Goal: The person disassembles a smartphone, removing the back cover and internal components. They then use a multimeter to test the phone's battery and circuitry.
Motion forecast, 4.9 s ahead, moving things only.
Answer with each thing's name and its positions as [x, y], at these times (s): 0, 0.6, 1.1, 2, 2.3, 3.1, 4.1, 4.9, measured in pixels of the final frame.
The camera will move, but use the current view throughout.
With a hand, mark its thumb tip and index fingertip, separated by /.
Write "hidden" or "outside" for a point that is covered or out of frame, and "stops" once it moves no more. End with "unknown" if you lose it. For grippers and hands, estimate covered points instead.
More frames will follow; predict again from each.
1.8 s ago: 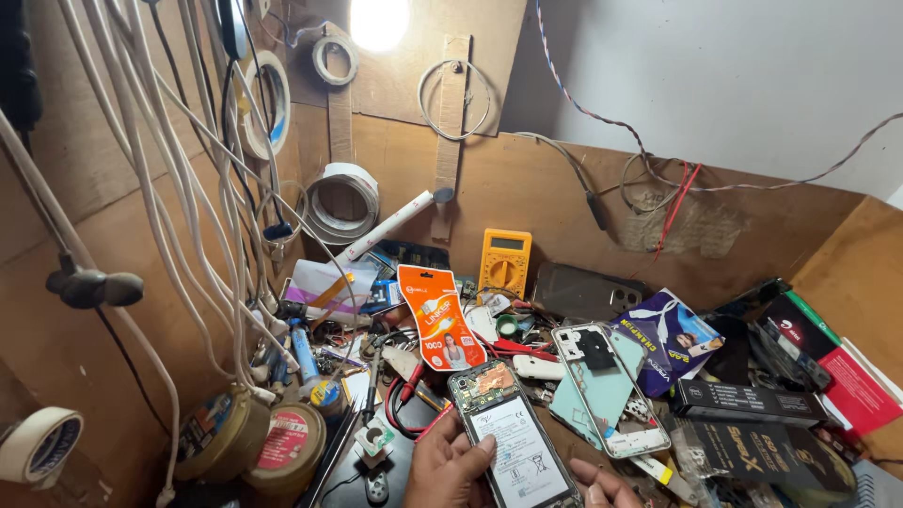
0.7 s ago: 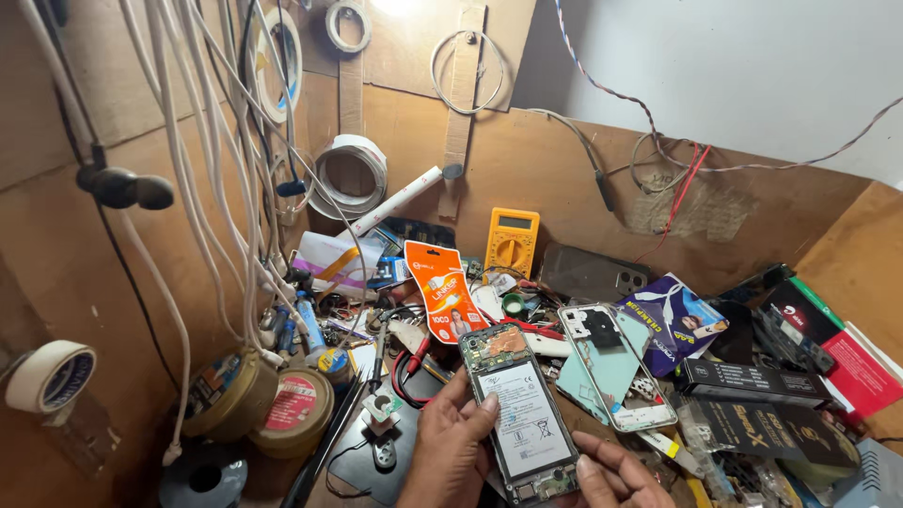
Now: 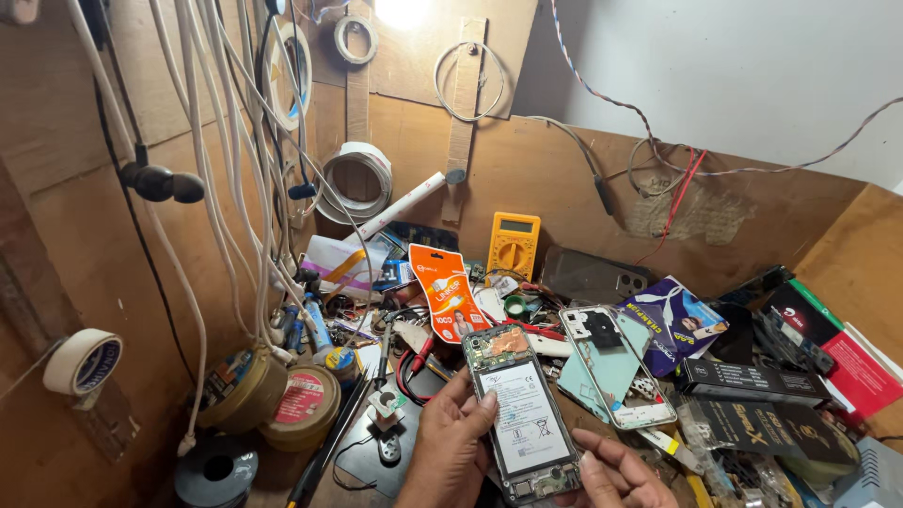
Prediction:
left hand: [495, 396]/[493, 359] [493, 396]/[493, 368] [494, 396]/[493, 364] [494, 396]/[495, 363] [493, 394]/[495, 362] [488, 387]/[493, 358] [474, 378]/[495, 362] [493, 390]/[493, 353]

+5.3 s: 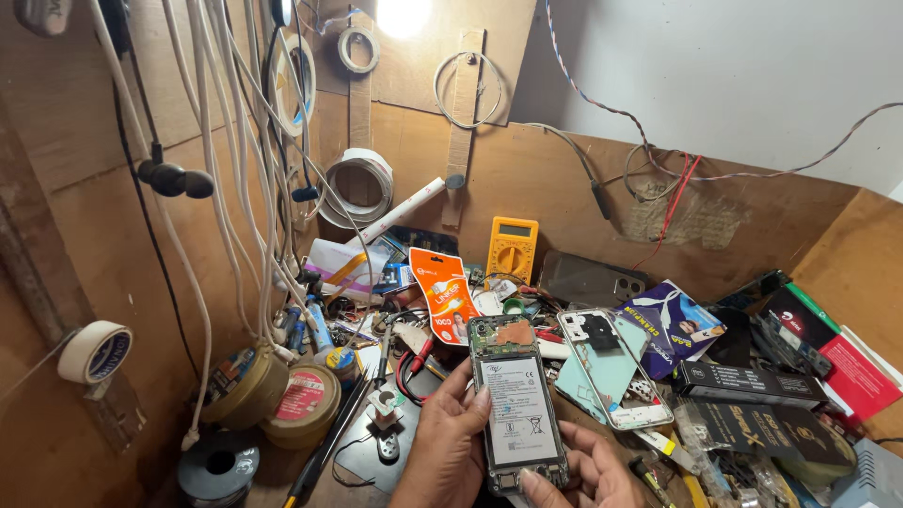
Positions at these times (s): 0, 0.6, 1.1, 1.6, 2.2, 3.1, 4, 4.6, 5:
left hand: [492, 389]/[492, 352] [489, 391]/[490, 354] [487, 390]/[494, 362] [502, 408]/[492, 360] [502, 410]/[493, 362] [493, 403]/[492, 367] stops
right hand: [529, 466]/[560, 422] [546, 462]/[563, 426] [537, 466]/[562, 428] [541, 464]/[562, 429] [542, 466]/[560, 428] [537, 471]/[553, 422] [535, 468]/[553, 421] [543, 462]/[553, 428] [551, 459]/[555, 426]

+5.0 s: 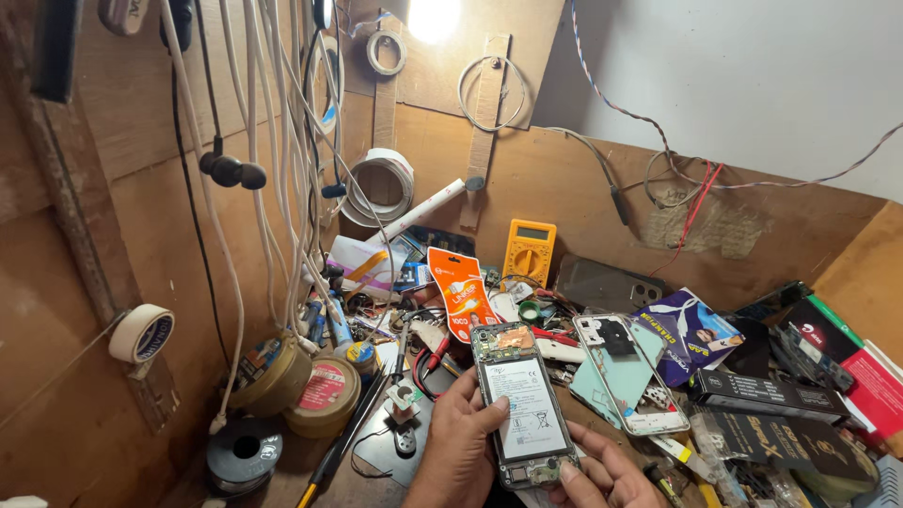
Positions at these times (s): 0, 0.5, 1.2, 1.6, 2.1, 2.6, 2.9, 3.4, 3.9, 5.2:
right hand: [565, 463]/[568, 430] [566, 461]/[569, 431] [585, 450]/[571, 434] [583, 456]/[573, 434] [584, 455]/[573, 432] [581, 456]/[570, 433] [582, 463]/[573, 437] [580, 465]/[571, 440] [586, 462]/[575, 439] [578, 463]/[577, 437]

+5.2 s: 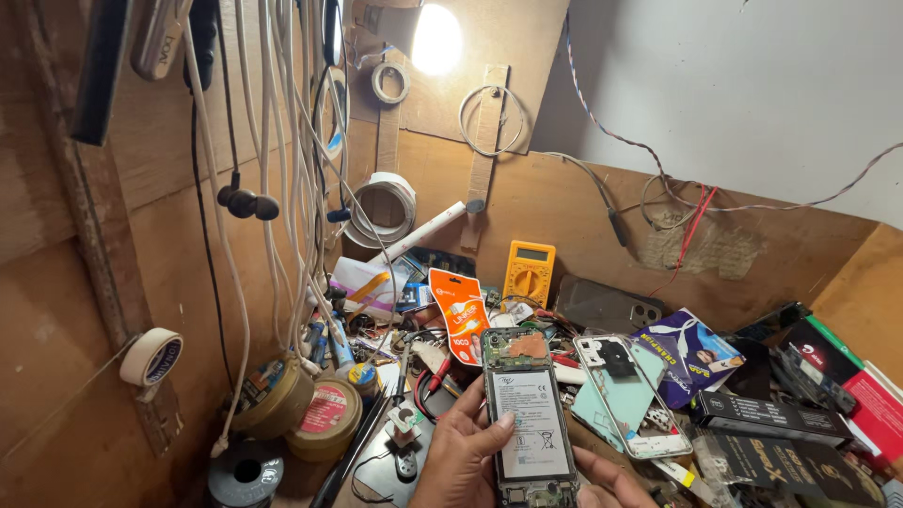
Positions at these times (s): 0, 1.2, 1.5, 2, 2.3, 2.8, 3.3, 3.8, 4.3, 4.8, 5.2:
opened smartphone with exposed battery: [526, 421] [523, 422] [511, 418] [521, 429] [546, 430] [546, 438] [520, 426] [528, 428] hidden hidden hidden
left hand: [514, 419]/[507, 370] [499, 408]/[507, 379] [491, 403]/[499, 380] [506, 417]/[507, 390] [510, 393]/[543, 377] [490, 393]/[543, 390] [496, 412]/[509, 386] [493, 402]/[532, 394] unknown
right hand: [580, 481]/[578, 454] [581, 478]/[574, 462] [576, 488]/[571, 467] [587, 482]/[587, 463] [593, 470]/[596, 444] [578, 470]/[562, 426] [569, 475]/[565, 447] [573, 469]/[582, 448] [445, 391]/[450, 383] [413, 385]/[413, 378] [412, 397]/[416, 387]

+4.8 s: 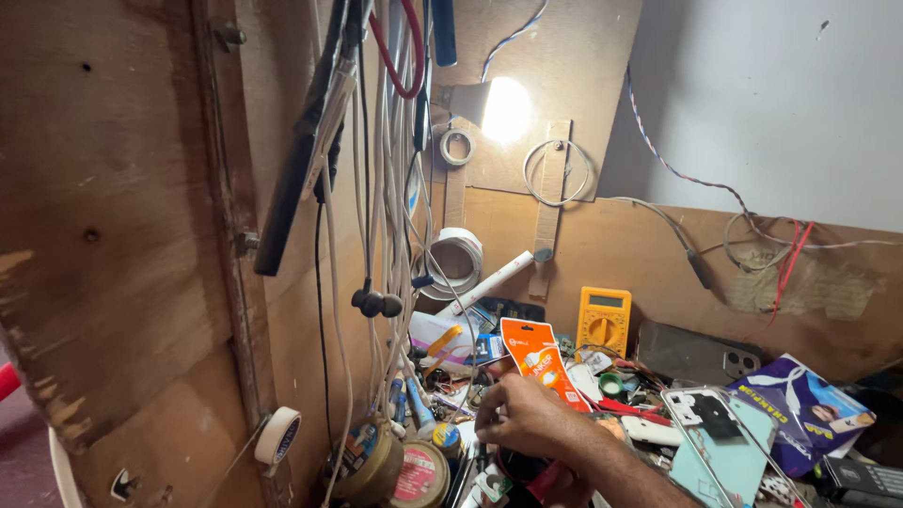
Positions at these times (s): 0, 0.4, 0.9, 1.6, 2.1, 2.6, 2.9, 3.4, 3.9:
silver metal tweezers: hidden hidden hidden hidden hidden [486, 441] [492, 435] [493, 402] [494, 409]
right hand: [485, 439]/[484, 431] [484, 452]/[487, 440] [485, 455]/[489, 442] [501, 392]/[516, 394] [494, 369]/[507, 363] [489, 397]/[492, 371] [485, 400]/[482, 386] [472, 365]/[476, 355] [478, 373]/[480, 361]

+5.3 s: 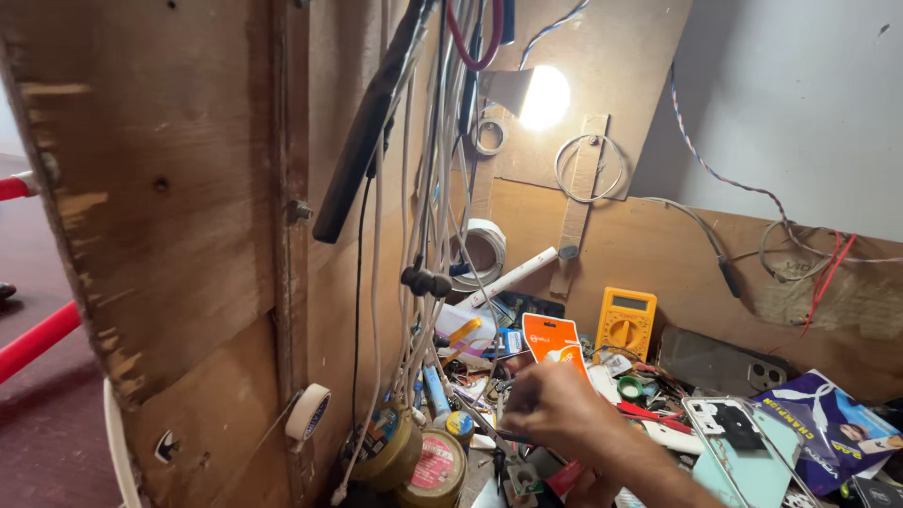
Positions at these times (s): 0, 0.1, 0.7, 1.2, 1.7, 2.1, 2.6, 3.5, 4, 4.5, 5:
opened smartphone with exposed battery: hidden hidden hidden hidden [623, 506] [627, 499] [649, 498] outside stops
silver metal tweezers: [483, 422] [477, 418] [490, 380] [493, 366] [509, 361] [523, 357] [542, 352] [556, 380] [531, 378] [557, 348] [576, 363]
black tweezers: hidden hidden hidden hidden hidden hidden [565, 386] [579, 416] [551, 403] [557, 386] [575, 376]
thin grey-white cable: [467, 261] [467, 261] [482, 246] [474, 227] [489, 239] [491, 240] [502, 213] [518, 221] [495, 213] [495, 215] [503, 216]
right hand: [507, 424]/[515, 422] [493, 437]/[506, 430] [502, 405]/[509, 396] [490, 382]/[508, 386] [482, 373]/[508, 376] [488, 351]/[503, 356] [533, 326]/[547, 344] [546, 348]/[555, 364] [528, 344]/[539, 363] [549, 339]/[548, 355] [580, 349]/[581, 373]

